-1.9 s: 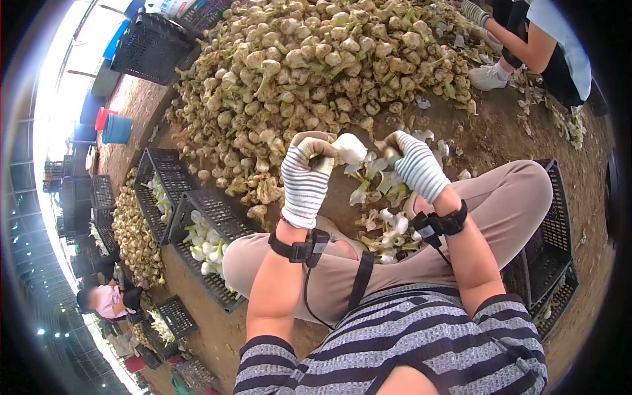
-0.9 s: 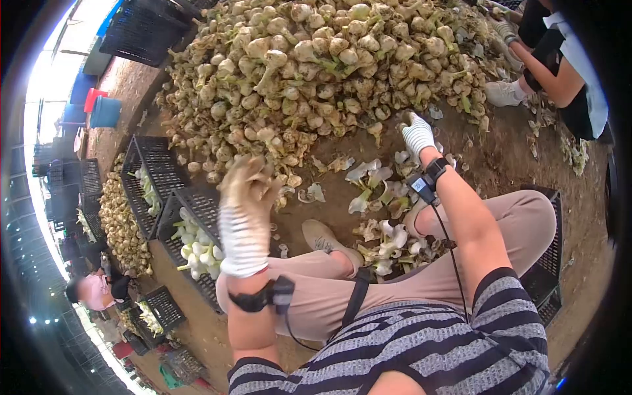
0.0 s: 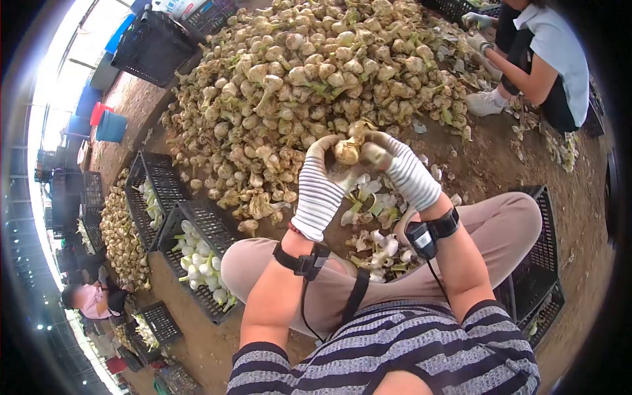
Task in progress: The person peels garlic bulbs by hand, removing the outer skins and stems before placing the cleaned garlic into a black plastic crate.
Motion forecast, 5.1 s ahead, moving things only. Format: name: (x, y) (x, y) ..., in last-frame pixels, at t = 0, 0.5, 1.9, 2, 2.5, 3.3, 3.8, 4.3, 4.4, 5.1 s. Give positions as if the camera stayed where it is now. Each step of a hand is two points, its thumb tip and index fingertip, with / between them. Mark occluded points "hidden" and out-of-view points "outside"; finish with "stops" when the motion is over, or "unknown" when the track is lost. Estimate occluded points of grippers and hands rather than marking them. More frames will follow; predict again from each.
garlic bulb: (347, 151) (336, 178) (359, 177) (356, 171) (376, 170) (354, 167) (364, 165) (335, 149) (319, 162) (340, 178)
left hand: (358, 167)/(340, 141) (340, 189)/(335, 167) (343, 169)/(343, 171) (349, 171)/(343, 164) (362, 183)/(353, 171) (349, 179)/(346, 165) (347, 171)/(349, 163) (315, 146)/(318, 144) (298, 146)/(309, 148) (340, 152)/(340, 147)
right hand: (367, 147)/(358, 139) (373, 178)/(360, 155) (377, 179)/(367, 172) (374, 176)/(366, 166) (392, 175)/(386, 167) (367, 174)/(371, 155) (385, 158)/(388, 158) (374, 160)/(371, 156) (393, 139)/(399, 132) (393, 178)/(396, 179)

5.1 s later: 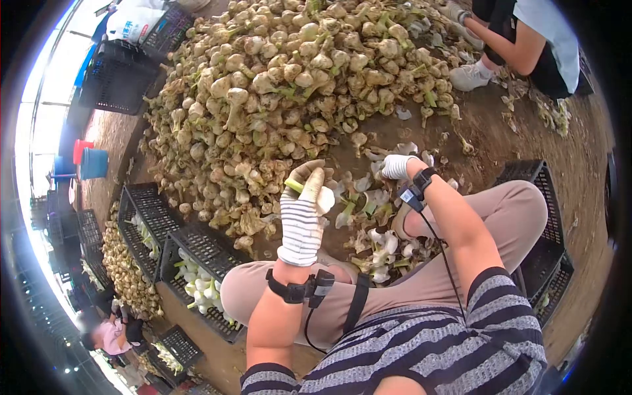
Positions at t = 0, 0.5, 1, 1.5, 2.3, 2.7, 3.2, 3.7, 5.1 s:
garlic bulb: (321, 199) (291, 212) (313, 196) (314, 224) (321, 225) (314, 224) (309, 224) (329, 243) (313, 222)
garlic bulb: (358, 140) (341, 147) (294, 304) (314, 367) (323, 394) (313, 367) (306, 336) (332, 380) (352, 326)
left hand: (316, 172)/(316, 164) (284, 189)/(283, 181) (334, 179)/(315, 155) (338, 217)/(311, 191) (349, 215)/(321, 190) (347, 216)/(322, 189) (337, 213)/(311, 188) (331, 212)/(328, 196) (335, 204)/(332, 192)
right hand: (383, 175)/(386, 174) (346, 149)/(352, 139) (350, 174)/(339, 153) (344, 195)/(339, 185) (352, 198)/(333, 189) (370, 191)/(362, 167) (367, 179)/(363, 161) (360, 197)/(348, 187) (368, 180)/(372, 173)

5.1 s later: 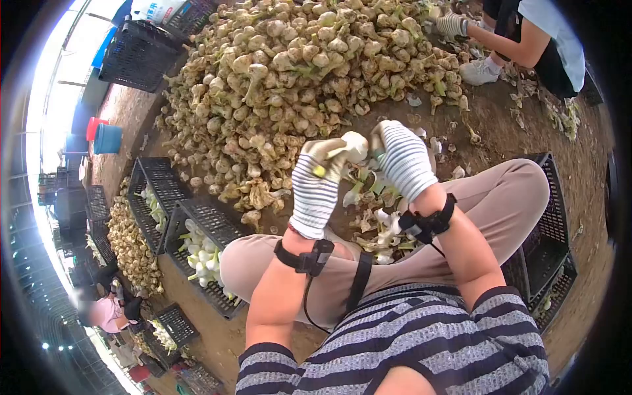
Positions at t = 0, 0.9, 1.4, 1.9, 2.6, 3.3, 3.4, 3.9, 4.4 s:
garlic bulb: (322, 173) (314, 174) (314, 179) (289, 187) hidden hidden hidden hidden hidden
garlic bulb: (354, 147) (352, 154) (322, 143) (291, 155) hidden hidden hidden hidden hidden
garlic bulb: (475, 138) (475, 138) (475, 138) (475, 138) (474, 135) (474, 133) (471, 132) (342, 113) (325, 152)
left hand: (343, 157)/(341, 146) (340, 157)/(337, 148) (292, 145)/(323, 138) (264, 162)/(283, 153) (201, 144)/(216, 137) (326, 127)/(330, 127) (332, 127)/(336, 128) (349, 125)/(341, 109) (340, 162)/(316, 137)
right hand: (376, 142)/(379, 136) (376, 145)/(382, 141) (357, 158)/(345, 148) (351, 281)/(340, 261) (350, 192)/(351, 191) (474, 133)/(478, 132) (471, 132)/(475, 131) (360, 118)/(352, 110) (338, 136)/(324, 130)

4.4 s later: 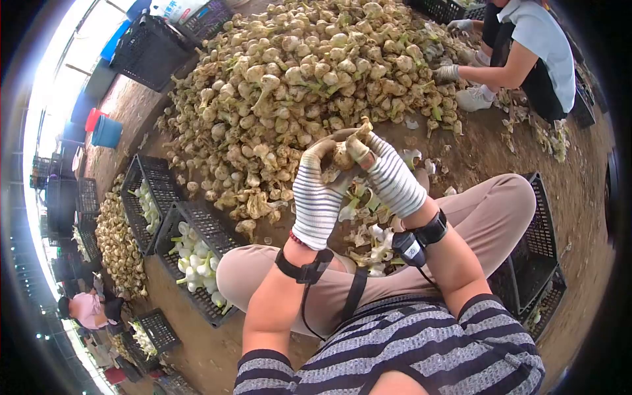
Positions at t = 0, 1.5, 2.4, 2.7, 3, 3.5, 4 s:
garlic bulb: (344, 155) (381, 151) (359, 125) (359, 126) (372, 117) (351, 165) (317, 189)
garlic bulb: hidden hidden (434, 125) (434, 118) (381, 115) (351, 143) (341, 153)
left hand: (350, 169)/(332, 144) (353, 150)/(354, 148) (333, 145)/(334, 150) (341, 147)/(342, 149) (358, 139)/(351, 130) (355, 165)/(338, 133) (354, 170)/(336, 138)
right hand: (356, 142)/(339, 139) (396, 163)/(388, 149) (433, 129)/(438, 125) (431, 124)/(435, 117) (386, 113)/(377, 115) (376, 129)/(354, 121) (357, 147)/(346, 140)

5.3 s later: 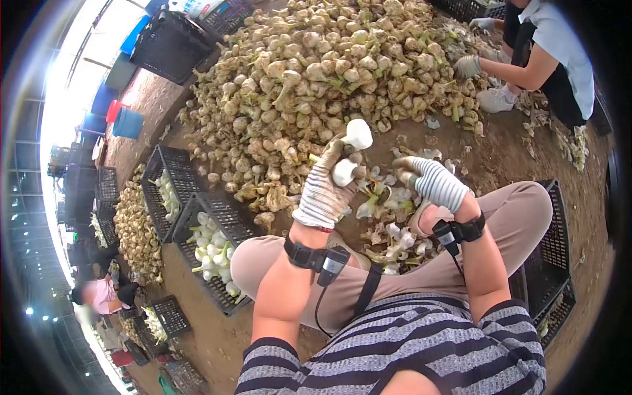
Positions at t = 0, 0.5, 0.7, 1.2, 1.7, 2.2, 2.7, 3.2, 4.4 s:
garlic bulb: (344, 173) (185, 252) (211, 265) hidden hidden hidden hidden hidden hidden
garlic bulb: (358, 134) (181, 236) (211, 252) hidden hidden hidden hidden hidden hidden
garlic bulb: hidden hidden hidden hidden (476, 126) (425, 123) (360, 146) (360, 158) (376, 166)
left hand: (330, 143)/(343, 139) (179, 238)/(182, 232) (209, 256)/(207, 252) (159, 168)/(169, 161) (351, 142)/(355, 142) (389, 140)/(377, 126) (372, 163)/(352, 132) (372, 178)/(354, 144) (363, 158)/(360, 153)
right hand: (405, 177)/(397, 166) (441, 149)/(435, 143) (449, 146)/(442, 144) (430, 165)/(426, 159) (475, 131)/(479, 120) (437, 122)/(427, 121) (377, 133)/(365, 130) (371, 146)/(366, 140) (399, 177)/(387, 166)

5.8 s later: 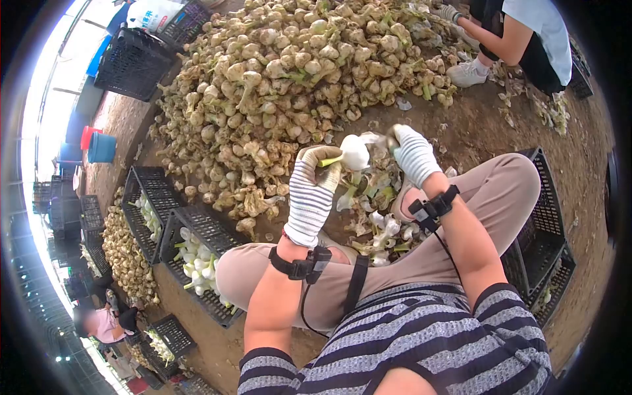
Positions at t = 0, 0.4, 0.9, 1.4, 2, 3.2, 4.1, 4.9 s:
garlic bulb: (354, 153) (339, 135) (193, 200) hidden hidden hidden hidden hidden
garlic bulb: hidden hidden hidden hidden (452, 89) (313, 158) (337, 166) (330, 153)
left hand: (338, 166)/(336, 156) (320, 147)/(320, 137) (188, 217)/(190, 212) (159, 251)/(162, 245) (323, 146)/(323, 142) (340, 178)/(298, 142) (321, 155)/(319, 150) (330, 166)/(320, 161)
right hand: (390, 143)/(393, 139) (364, 152)/(357, 139) (372, 151)/(369, 150) (365, 155)/(364, 144) (453, 93)/(455, 78) (323, 143)/(316, 131) (356, 163)/(341, 151) (348, 159)/(349, 151)

